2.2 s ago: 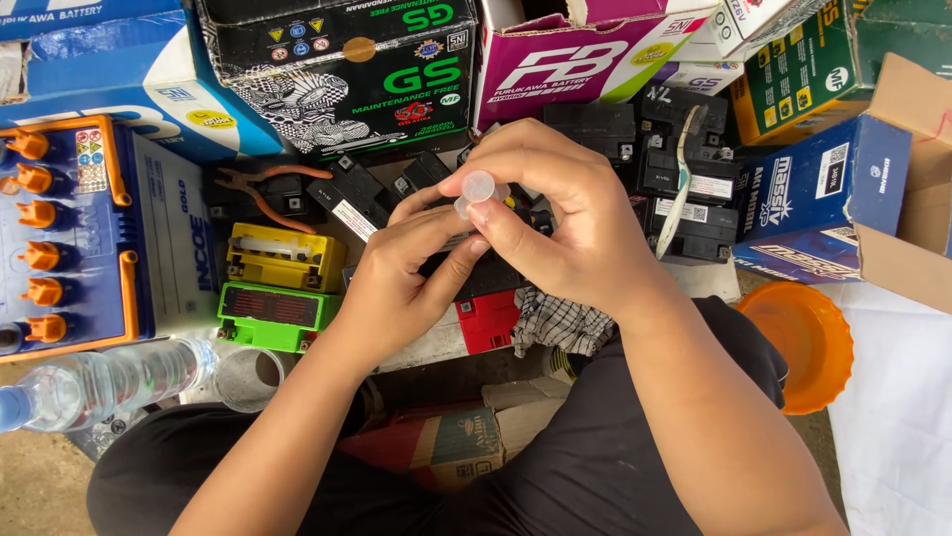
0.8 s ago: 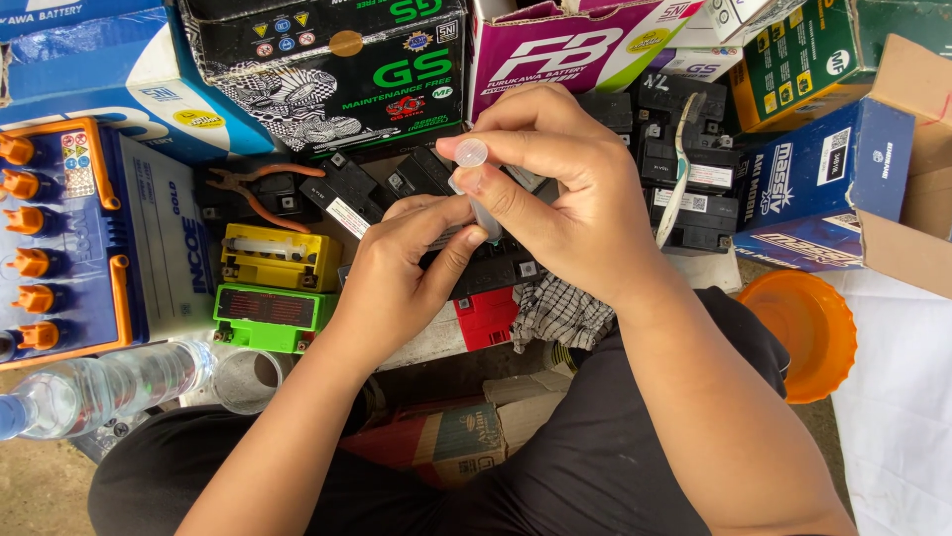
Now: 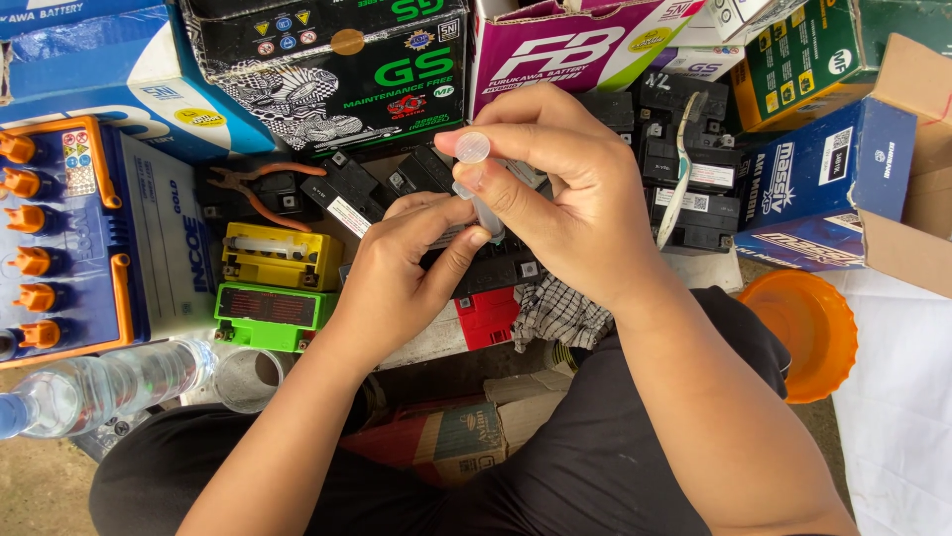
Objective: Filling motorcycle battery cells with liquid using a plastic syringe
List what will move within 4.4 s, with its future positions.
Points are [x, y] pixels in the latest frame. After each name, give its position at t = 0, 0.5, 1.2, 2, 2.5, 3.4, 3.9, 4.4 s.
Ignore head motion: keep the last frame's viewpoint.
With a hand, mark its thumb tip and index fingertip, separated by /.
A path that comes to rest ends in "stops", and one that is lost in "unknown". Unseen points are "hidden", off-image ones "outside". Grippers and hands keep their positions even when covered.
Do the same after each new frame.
clear plastic syringe with green needle hub: [478, 191] [513, 185] [379, 414] [172, 485] [337, 357] [623, 159] [573, 166] [511, 185]
left hand: [479, 243]/[483, 217] [493, 258]/[489, 193] [515, 520]/[520, 506] [486, 468]/[489, 454] [492, 463]/[486, 448] [462, 331]/[399, 209] [460, 326]/[421, 238] [460, 326]/[421, 235]
right hand: [464, 177]/[449, 144] [513, 184]/[484, 133] [547, 471]/[467, 460] [246, 487]/[177, 456] [431, 362]/[357, 280] [719, 85]/[663, 30] [507, 179]/[508, 129] [485, 250]/[475, 155]

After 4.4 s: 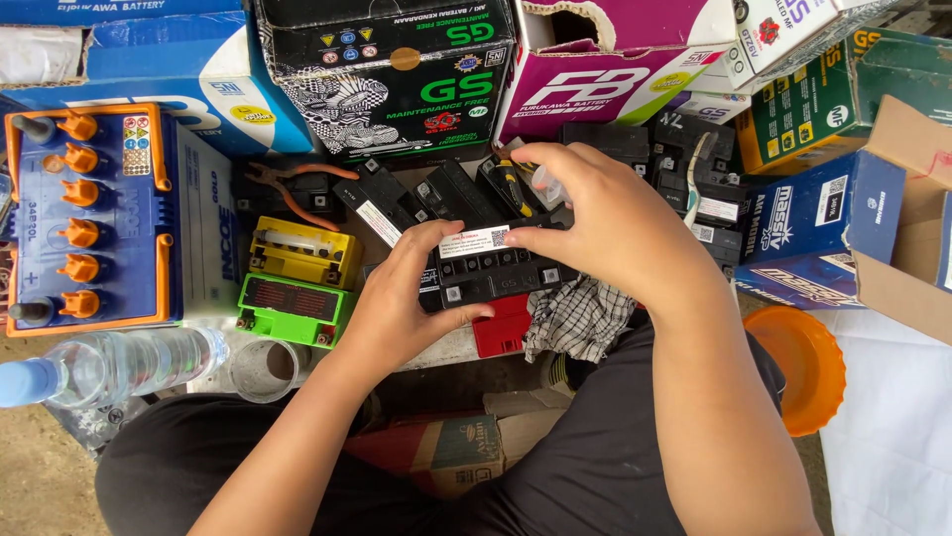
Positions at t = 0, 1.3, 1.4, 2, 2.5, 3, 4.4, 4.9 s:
clear plastic syringe with green needle hub: [547, 186] [541, 195] [544, 190] [547, 192] [546, 196] [548, 189] [602, 169] [572, 176]
right hand: [519, 244]/[516, 157] [530, 243]/[510, 152] [529, 239]/[513, 152] [521, 235]/[507, 170] [519, 239]/[505, 165] [520, 219]/[509, 164] [649, 140]/[605, 76] [608, 150]/[556, 82]

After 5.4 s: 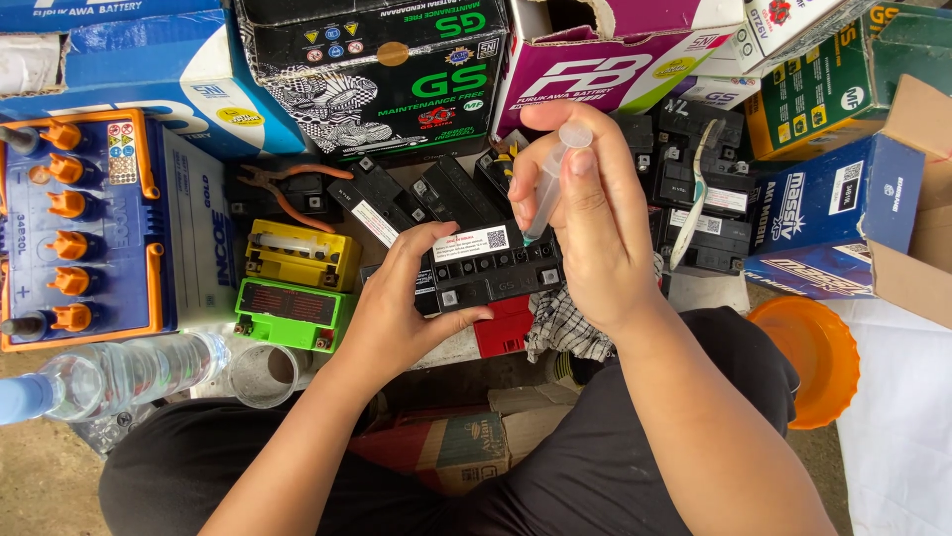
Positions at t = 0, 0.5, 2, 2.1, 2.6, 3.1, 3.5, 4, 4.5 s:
clear plastic syringe with green needle hub: [552, 182] [538, 191] [539, 189] [543, 189] [535, 198] [549, 195] [595, 179] [528, 358] [240, 477]
left hand: [487, 319]/[449, 230] [488, 320]/[449, 229] [488, 318]/[451, 229] [488, 318]/[451, 229] [490, 320]/[451, 228] [489, 319]/[452, 228] [490, 318]/[450, 219] [514, 363]/[479, 306] [458, 317]/[442, 351]
right hand: [584, 150]/[531, 114] [547, 176]/[507, 161] [561, 162]/[516, 153] [567, 164]/[525, 155] [548, 187]/[516, 180] [565, 179]/[530, 183] [623, 169]/[581, 165] [675, 428]/[628, 372] [317, 474]/[262, 452]

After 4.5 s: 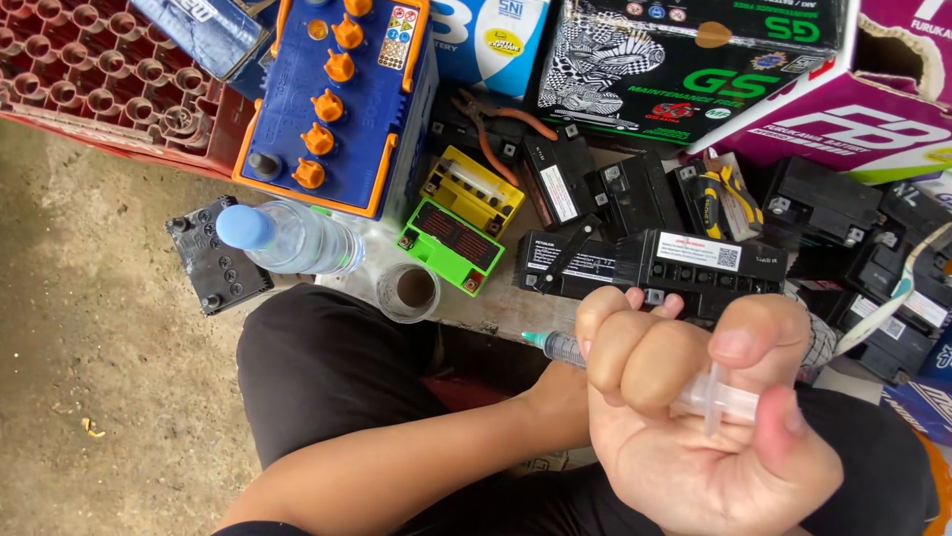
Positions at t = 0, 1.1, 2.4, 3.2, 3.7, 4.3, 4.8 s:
clear plastic syringe with green needle hub: [654, 375] outside [950, 254] outside outside outside outside
left hand: [642, 312]/[615, 339] [629, 310]/[618, 252] [583, 202]/[592, 196] [675, 243]/[702, 220] [734, 292]/[762, 283] [733, 292]/[757, 283] [731, 291]/[741, 282]
right hand: [776, 403]/[723, 361] outside outside outside outside outside outside

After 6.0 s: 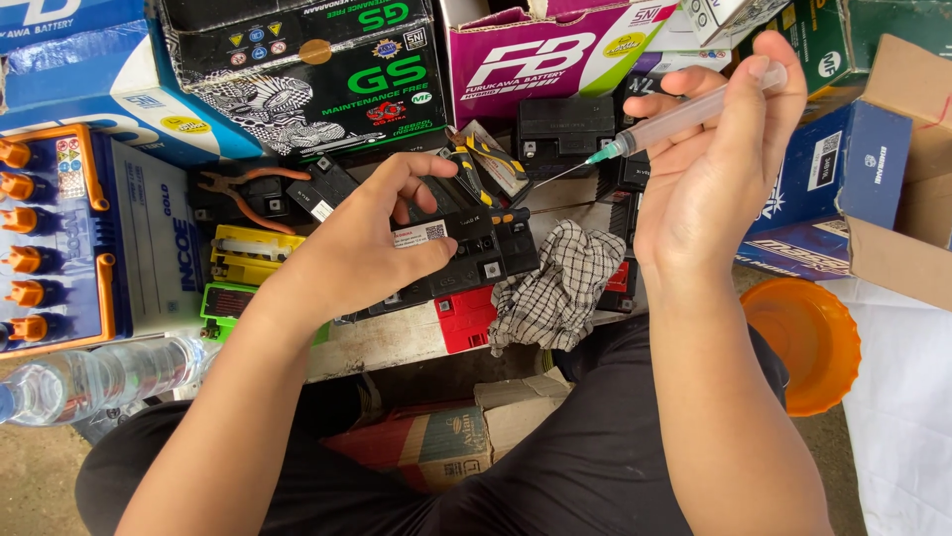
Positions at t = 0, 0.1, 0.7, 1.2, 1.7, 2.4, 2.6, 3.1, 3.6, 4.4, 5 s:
clear plastic syringe with green needle hub: [684, 116] [682, 117] [673, 99] [448, 143] [302, 261] [336, 278] [341, 274] [341, 274] [342, 279] [333, 280] [330, 289]
yellow and black handled pliers: [480, 164] [480, 164] [480, 164] [480, 164] [480, 164] [480, 164] [464, 162] [470, 162] [479, 164] [508, 96] [545, 118]
left hand: [446, 254]/[452, 176] [451, 254]/[453, 171] [437, 236]/[409, 163] [345, 273]/[341, 246] [289, 277]/[243, 255] [342, 284]/[323, 265] [347, 282]/[330, 261] [347, 283]/[334, 259] [347, 280]/[334, 255] [332, 278]/[312, 246] [325, 267]/[293, 240]
right hand: [759, 77]/[768, 35] [757, 78]/[764, 36] [730, 63]/[763, 25] [481, 194]/[542, 116] [324, 347]/[350, 241] [480, 178]/[471, 147] [470, 186]/[468, 152] [473, 194]/[478, 150] [486, 195]/[479, 125] [498, 117]/[488, 65] [553, 98]/[503, 81]

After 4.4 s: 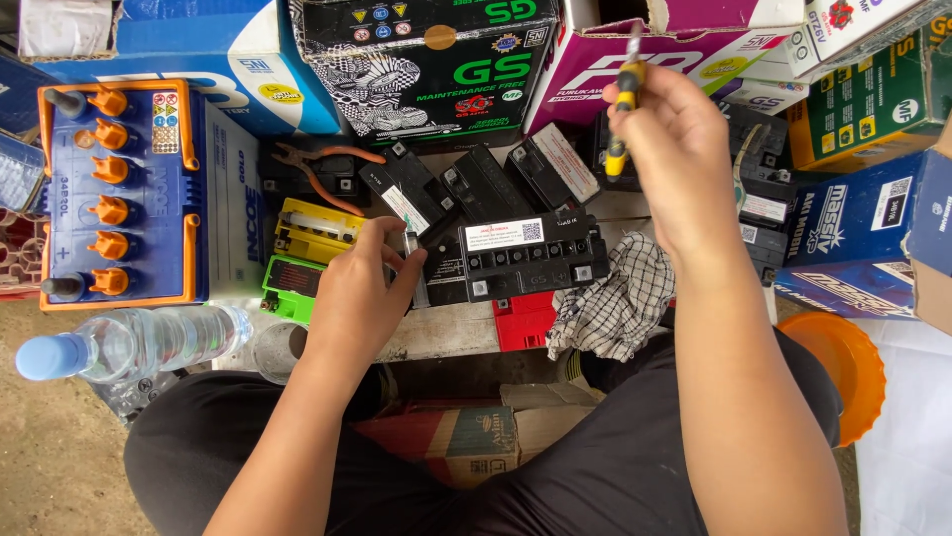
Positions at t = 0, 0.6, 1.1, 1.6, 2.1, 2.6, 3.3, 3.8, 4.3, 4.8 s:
clear plastic syringe with green needle hub: [415, 265] [412, 274] [408, 262] [404, 249] stops
yellow and black handled pliers: [623, 104] [680, 131] [603, 229] [591, 260] [584, 260] [584, 256] [576, 251] [575, 258] [583, 253] [581, 251]
left hand: [416, 263]/[398, 229] [412, 251]/[382, 222] [497, 301]/[474, 235] [499, 289]/[490, 232] [497, 287]/[491, 231] [497, 289]/[492, 233] [498, 290]/[493, 233] stops
right hand: [621, 124]/[617, 73] [715, 111]/[650, 90] [577, 248]/[599, 199] [580, 281]/[587, 236] [580, 285]/[571, 223] [588, 282]/[577, 225] [582, 276]/[563, 231] [576, 282]/[565, 230] [584, 280]/[569, 227] [584, 279]/[566, 226]

